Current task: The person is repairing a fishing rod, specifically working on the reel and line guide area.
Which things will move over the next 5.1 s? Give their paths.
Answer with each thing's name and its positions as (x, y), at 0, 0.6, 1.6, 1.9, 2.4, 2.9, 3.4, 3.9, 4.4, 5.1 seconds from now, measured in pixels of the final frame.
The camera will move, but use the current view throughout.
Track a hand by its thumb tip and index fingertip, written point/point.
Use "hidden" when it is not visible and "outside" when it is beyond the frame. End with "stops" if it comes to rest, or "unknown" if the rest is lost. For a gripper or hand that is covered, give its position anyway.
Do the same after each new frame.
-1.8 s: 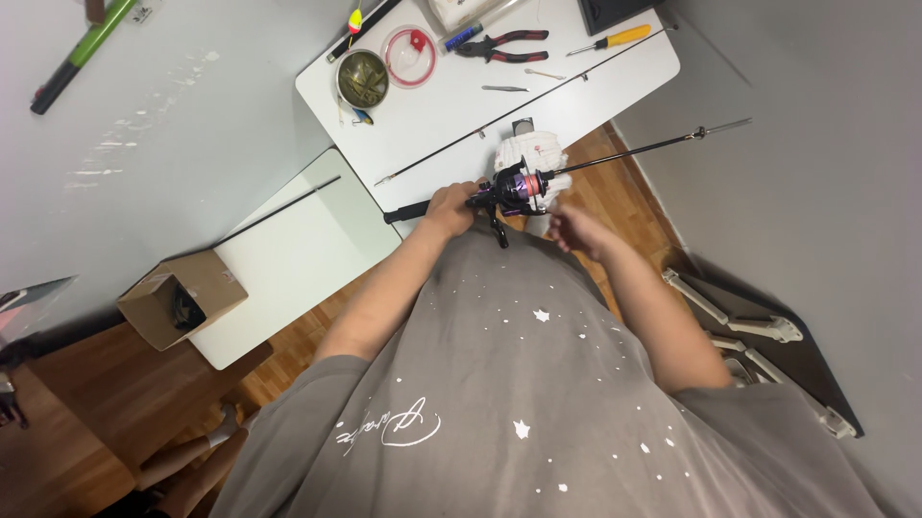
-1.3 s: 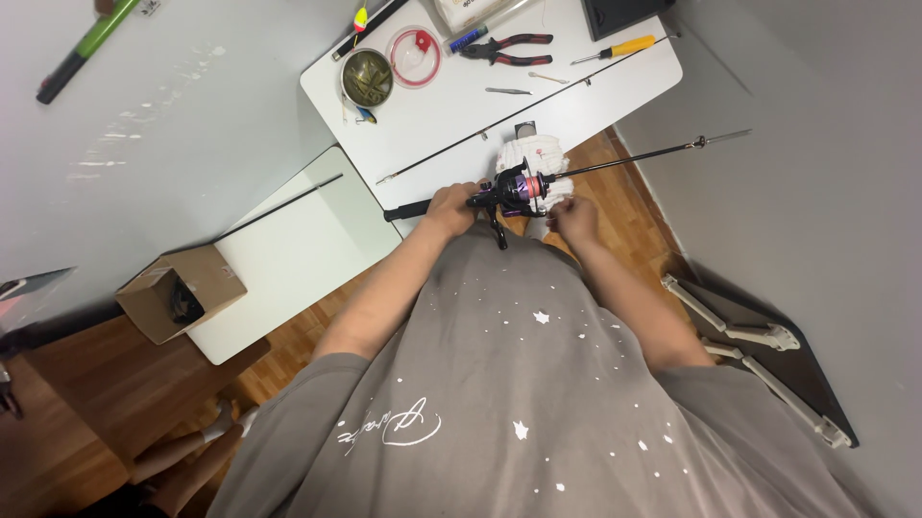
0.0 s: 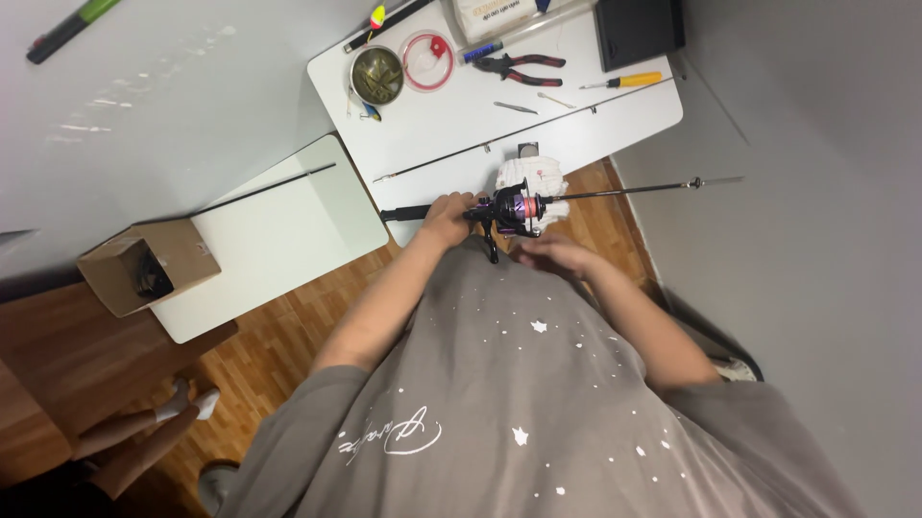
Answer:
small purple and black reel knob: hidden hidden (587, 21) (492, 103) (485, 156) (465, 162) (432, 198) (429, 197) (431, 200) (425, 204)
left hand: (476, 213)/(487, 197) (465, 219)/(465, 180) (409, 251)/(388, 231) (448, 185)/(448, 165) (481, 158)/(492, 149) (457, 164)/(467, 161) (424, 200)/(432, 196) (421, 202)/(428, 197) (425, 202)/(432, 196) (418, 206)/(428, 202)
right hand: (526, 240)/(518, 245) (627, 46)/(627, 31) (594, 22)/(604, 7) (494, 102)/(486, 96) (497, 173)/(489, 162) (497, 117)/(506, 114) (482, 98)/(483, 94) (490, 79)/(481, 71) (530, 97)/(528, 87) (574, 104)/(579, 95)

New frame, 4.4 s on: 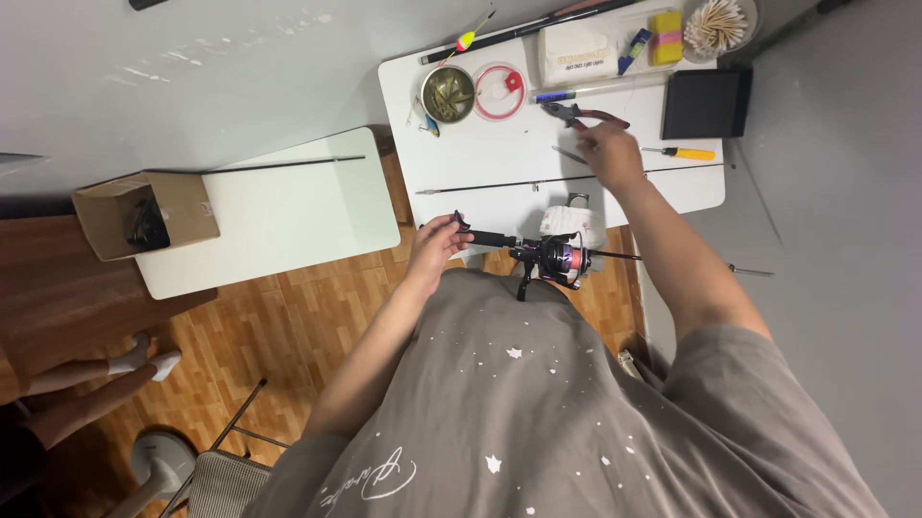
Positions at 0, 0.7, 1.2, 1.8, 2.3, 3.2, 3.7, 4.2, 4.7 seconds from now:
small purple and black reel knob: (460, 222) (453, 225) (481, 222) (534, 219) (548, 223) (550, 227) (556, 233) (561, 231) (563, 223)
cotton swab: (609, 161) (605, 155) (612, 156) (555, 244) (566, 255) (572, 257) (574, 269) (580, 272) (585, 275)
left hand: (453, 223)/(460, 218) (446, 226)/(456, 224) (471, 224)/(485, 215) (516, 222)/(536, 210) (531, 224)/(551, 212) (534, 228)/(555, 219) (542, 230)/(568, 221) (547, 230)/(571, 221) (547, 226)/(568, 215)
right hand: (580, 146)/(581, 136) (618, 161)/(625, 154) (610, 156)/(615, 131) (564, 236)/(553, 219) (569, 245)/(557, 229) (572, 247)/(565, 236) (571, 254)/(568, 247) (576, 244)/(573, 240) (579, 247)/(578, 244)

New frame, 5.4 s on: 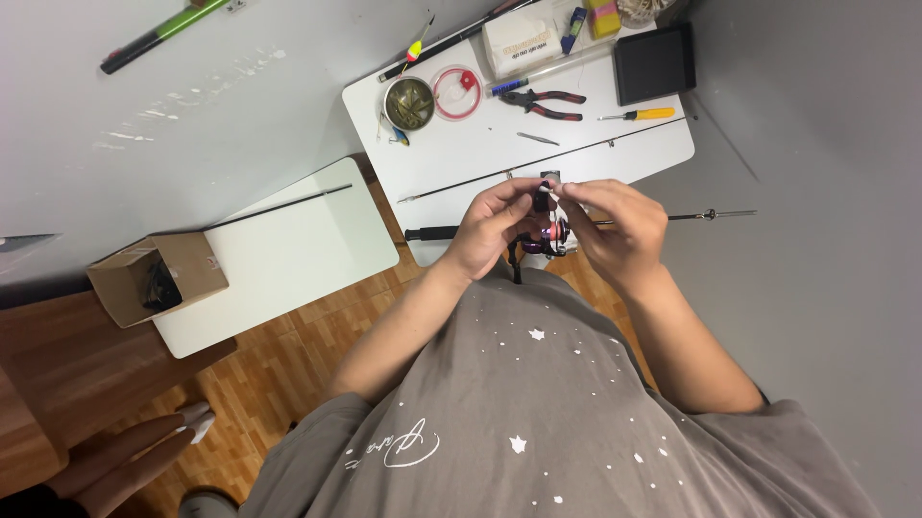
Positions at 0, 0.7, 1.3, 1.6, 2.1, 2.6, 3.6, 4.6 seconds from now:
right hand: (561, 200)/(567, 187) (562, 214)/(564, 217) (577, 204)/(582, 220) (578, 210)/(584, 224) (573, 217)/(584, 231) (579, 222)/(583, 232) (577, 219)/(574, 223) (570, 213)/(575, 216)

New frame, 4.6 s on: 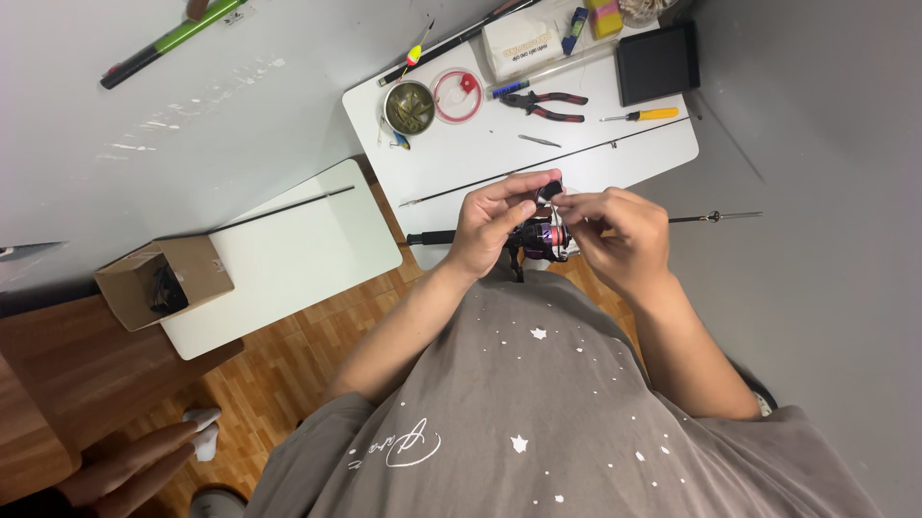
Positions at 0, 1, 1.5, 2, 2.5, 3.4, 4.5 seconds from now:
small purple and black reel knob: (549, 191) (547, 198) (546, 200) (546, 202) (544, 203) (534, 210) (540, 213)
cotton swab: (553, 203) (556, 196) (550, 210) (551, 211) (552, 206) (540, 220) (551, 201)
left hand: (530, 204)/(547, 176) (535, 219)/(541, 186) (530, 218)/(544, 185) (527, 217)/(543, 188) (527, 210)/(545, 188) (522, 193)/(540, 203) (530, 193)/(546, 201)

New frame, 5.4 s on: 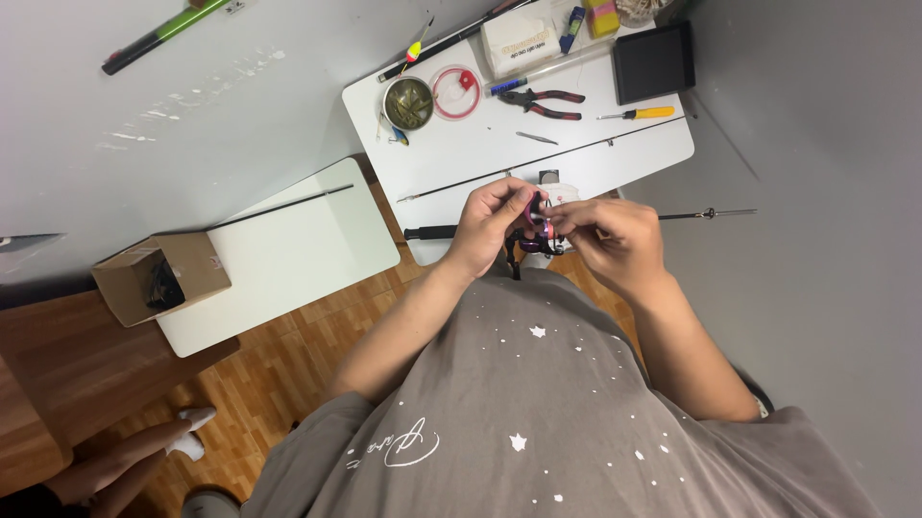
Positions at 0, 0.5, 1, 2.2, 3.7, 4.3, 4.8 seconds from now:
small purple and black reel knob: (534, 207) (540, 215) (536, 213) (545, 218) (548, 192) (537, 201) (537, 206)
left hand: (525, 190)/(540, 197) (530, 195)/(547, 204) (528, 195)/(547, 204) (536, 198)/(551, 203) (548, 215)/(553, 176) (545, 213)/(544, 185) (546, 213)/(533, 197)
right hand: (564, 223)/(565, 228) (572, 216)/(572, 223) (563, 225)/(563, 227) (569, 214)/(567, 218) (568, 205)/(566, 200) stops

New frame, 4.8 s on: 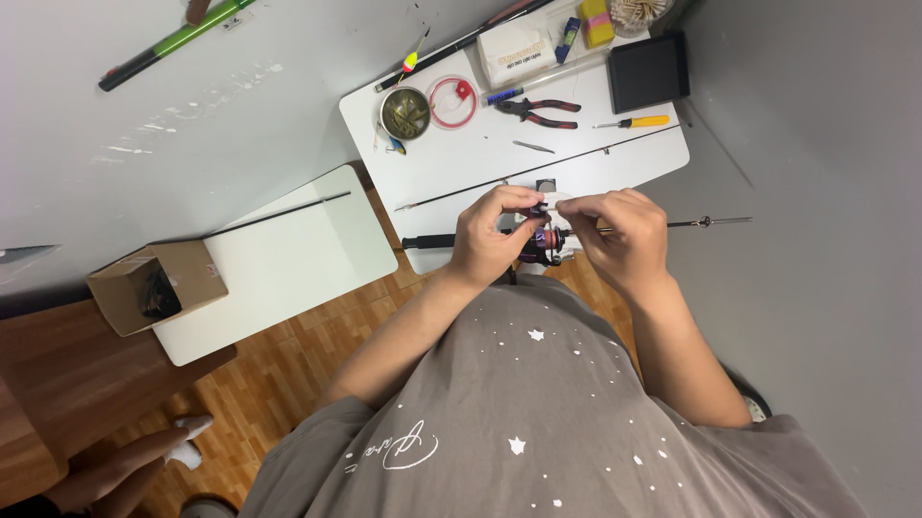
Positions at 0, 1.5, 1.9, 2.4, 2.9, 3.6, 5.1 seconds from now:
cotton swab: (552, 209) (549, 213) (537, 223) (537, 224) (548, 206) (543, 211) (543, 212)
right hand: (564, 212)/(565, 211) (561, 219)/(558, 220) (551, 225)/(552, 227) (550, 228)/(549, 226) (567, 213)/(564, 211) (557, 216)/(557, 213) (560, 220)/(558, 222)

